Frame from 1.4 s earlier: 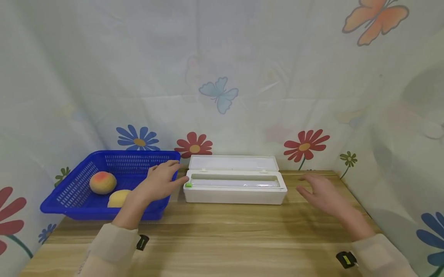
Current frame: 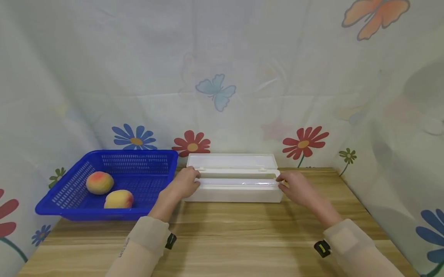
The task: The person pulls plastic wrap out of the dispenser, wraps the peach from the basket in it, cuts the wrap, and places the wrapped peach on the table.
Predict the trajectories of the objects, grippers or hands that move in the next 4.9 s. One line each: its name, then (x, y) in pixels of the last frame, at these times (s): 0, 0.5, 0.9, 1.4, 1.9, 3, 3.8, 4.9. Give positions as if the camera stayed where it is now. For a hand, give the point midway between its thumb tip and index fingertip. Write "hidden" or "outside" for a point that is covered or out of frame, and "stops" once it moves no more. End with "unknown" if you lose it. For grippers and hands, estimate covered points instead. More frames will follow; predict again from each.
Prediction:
clear plastic wrap: (235, 182) (235, 182) (234, 183) (234, 183) (234, 181) (230, 179) (228, 177) (226, 174)
left hand: (203, 179) (202, 180) (201, 182) (202, 178) (202, 175) (203, 167) stops
right hand: (279, 182) (276, 183) (273, 184) (273, 184) (270, 182) (255, 182) (252, 182) (249, 179)

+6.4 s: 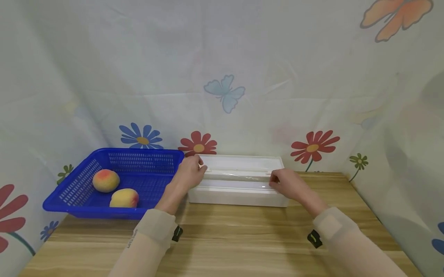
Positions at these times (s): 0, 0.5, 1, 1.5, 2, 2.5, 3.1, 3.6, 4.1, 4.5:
clear plastic wrap: (237, 178) (239, 178) (240, 178) (242, 178) (241, 177) (242, 177) (243, 177) (243, 176) (244, 175) (245, 173)
right hand: (272, 183) (278, 183) (282, 178) (285, 175) (286, 175) (288, 174) (290, 175) (293, 173) (296, 171) (299, 169)

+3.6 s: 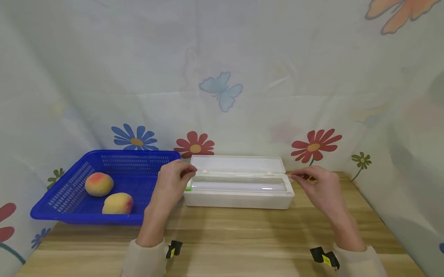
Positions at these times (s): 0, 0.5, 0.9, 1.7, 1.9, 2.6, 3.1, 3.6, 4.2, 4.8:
clear plastic wrap: (241, 179) (242, 178) (243, 176) (245, 175) (244, 175) (245, 180) (245, 189) (246, 200) (244, 214) (242, 222)
left hand: (199, 170) (199, 168) (197, 165) (196, 165) (196, 165) (193, 169) (193, 182) (194, 204) (194, 229) (191, 241)
right hand: (293, 175) (297, 173) (300, 171) (304, 170) (305, 171) (309, 175) (311, 194) (311, 214) (307, 234) (303, 247)

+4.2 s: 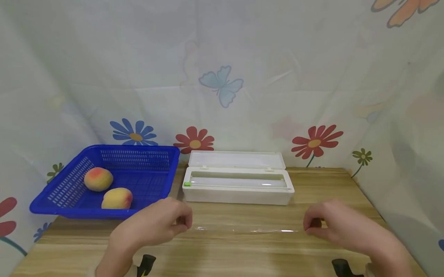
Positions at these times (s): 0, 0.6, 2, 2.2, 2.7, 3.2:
clear plastic wrap: (243, 211) (242, 219) (240, 219) (240, 220) (240, 220) (236, 219)
left hand: (193, 225) (190, 237) (192, 242) (195, 242) (200, 236) (197, 205)
right hand: (306, 231) (302, 243) (291, 246) (291, 247) (291, 240) (291, 225)

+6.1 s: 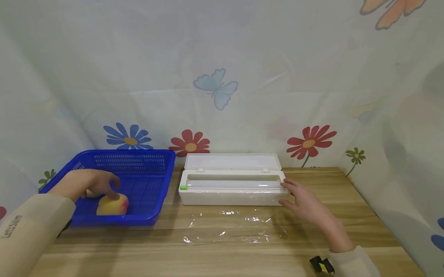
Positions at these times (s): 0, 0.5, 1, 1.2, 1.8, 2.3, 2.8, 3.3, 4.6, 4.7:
yellow-pink peach: (113, 205) (113, 205) (111, 203) (111, 199) (132, 176) (162, 174) (193, 187) (219, 207) (237, 221) (237, 221)
right hand: (281, 191) (281, 191) (281, 191) (281, 191) (281, 191) (281, 190) (281, 190) (281, 192) (247, 224) (247, 224)

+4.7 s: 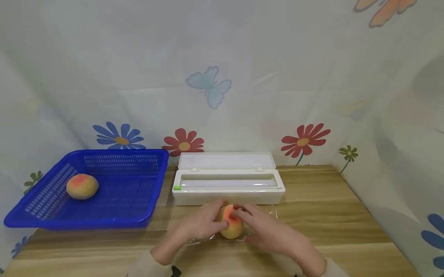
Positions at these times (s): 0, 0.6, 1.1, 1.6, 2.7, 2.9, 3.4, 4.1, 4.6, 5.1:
clear plastic wrap: (229, 221) (229, 221) (231, 220) (230, 219) (230, 213) (231, 212) (231, 210) (230, 211) stops
yellow-pink peach: (231, 222) (231, 221) (231, 222) (231, 222) (231, 213) (231, 212) (231, 210) (229, 211) (228, 215) (226, 216)
left hand: (233, 211) (222, 225) (209, 237) (210, 233) (219, 206) (219, 203) (224, 201) (225, 206) (228, 216) (225, 214)
right hand: (241, 224) (244, 220) (262, 234) (260, 236) (254, 217) (251, 211) (251, 206) (249, 206) (247, 211) (244, 218)

